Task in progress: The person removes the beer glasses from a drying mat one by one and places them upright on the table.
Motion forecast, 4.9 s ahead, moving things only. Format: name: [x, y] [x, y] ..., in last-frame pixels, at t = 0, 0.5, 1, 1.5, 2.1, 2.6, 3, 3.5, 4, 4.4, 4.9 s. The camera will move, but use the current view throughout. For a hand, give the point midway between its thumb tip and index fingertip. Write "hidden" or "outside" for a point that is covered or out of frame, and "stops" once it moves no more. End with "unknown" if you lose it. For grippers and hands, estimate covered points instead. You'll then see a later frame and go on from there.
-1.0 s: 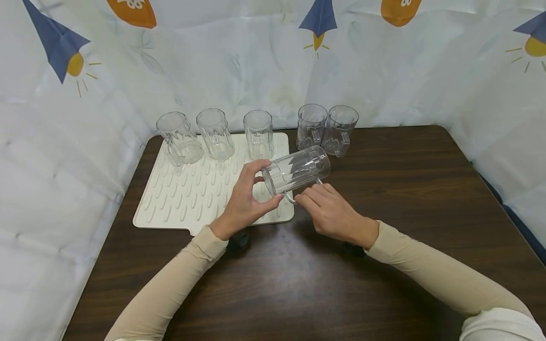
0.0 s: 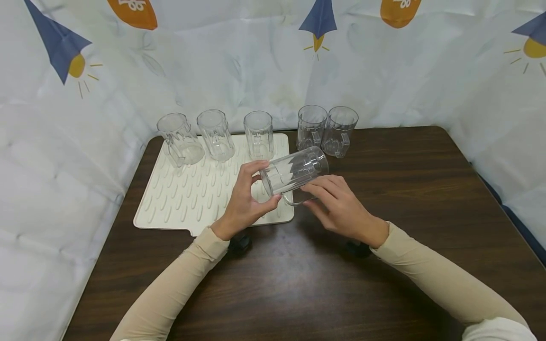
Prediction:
clear glass beer mug: [294, 170] [293, 170] [294, 164] [293, 160] [294, 159] [296, 158] [295, 154] [296, 152] [297, 151] [298, 151] [304, 147]
left hand: [261, 180] [259, 179] [258, 175] [258, 171] [259, 169] [260, 169] [259, 166] [260, 165] [261, 165] [261, 164] [249, 165]
right hand: [291, 198] [306, 186] [312, 189] [305, 192] [301, 189] [302, 185] [302, 179] [306, 177] [309, 175] [311, 173] [319, 169]

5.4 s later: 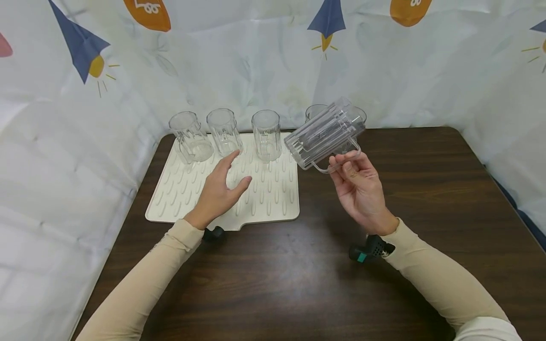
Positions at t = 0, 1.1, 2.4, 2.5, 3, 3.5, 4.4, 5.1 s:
clear glass beer mug: [324, 134] [369, 106] [400, 108] [400, 109] [396, 116] [387, 123] [376, 129] [374, 130]
left hand: [230, 163] [173, 182] [164, 192] [164, 192] unknown
right hand: [337, 160] [379, 137] [404, 133] [404, 134] [396, 140] [384, 146] [374, 151] [369, 153]

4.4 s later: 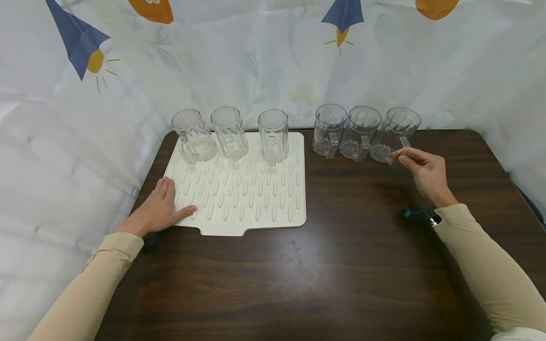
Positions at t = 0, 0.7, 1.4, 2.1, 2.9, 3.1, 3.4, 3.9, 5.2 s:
right hand: [388, 155] [383, 157] [400, 151] [398, 126] [305, 138] [290, 139] [266, 144] [235, 151] [189, 157]

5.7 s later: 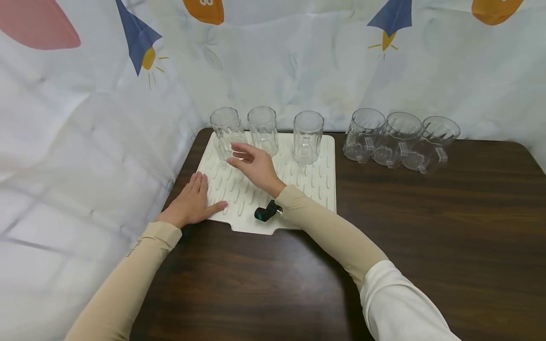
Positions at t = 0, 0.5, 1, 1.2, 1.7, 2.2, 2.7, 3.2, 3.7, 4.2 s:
clear glass beer mug: [229, 132] [229, 132] [229, 132] [229, 132] [229, 132] [230, 135] [229, 135] [224, 136] [223, 139] [224, 146]
right hand: [215, 151] [213, 151] [210, 153] [207, 152] [204, 150] [200, 153] [200, 153] [195, 158] [194, 161] [196, 170]

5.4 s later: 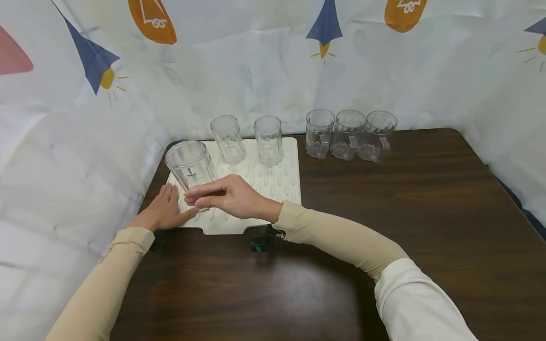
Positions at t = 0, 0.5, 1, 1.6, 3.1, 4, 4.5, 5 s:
clear glass beer mug: [194, 172] [209, 164] [227, 163] [250, 150] [312, 117] [339, 129] [346, 142] [351, 150]
left hand: [171, 200] [171, 199] [170, 198] [169, 190] [190, 177] [213, 173] [241, 175] [267, 177]
right hand: [175, 202] [194, 196] [214, 193] [246, 182] [313, 153] [340, 157] [350, 168] [351, 177]

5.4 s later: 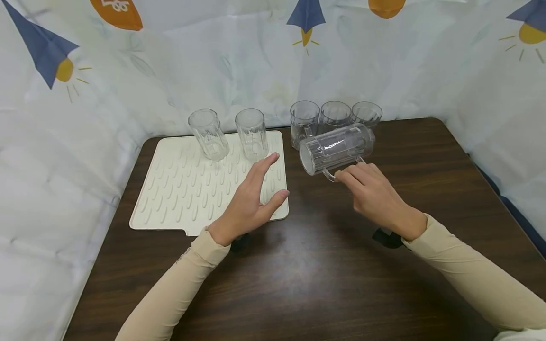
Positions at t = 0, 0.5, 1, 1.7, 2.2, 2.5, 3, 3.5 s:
clear glass beer mug: [336, 149] [336, 154] [334, 157] [331, 162] [330, 161] [329, 161] stops
left hand: [270, 172] [285, 167] [294, 165] [299, 168] [299, 168] [298, 167] stops
right hand: [336, 179] [333, 183] [329, 187] [325, 191] [324, 191] [322, 191] [318, 189] [337, 171]

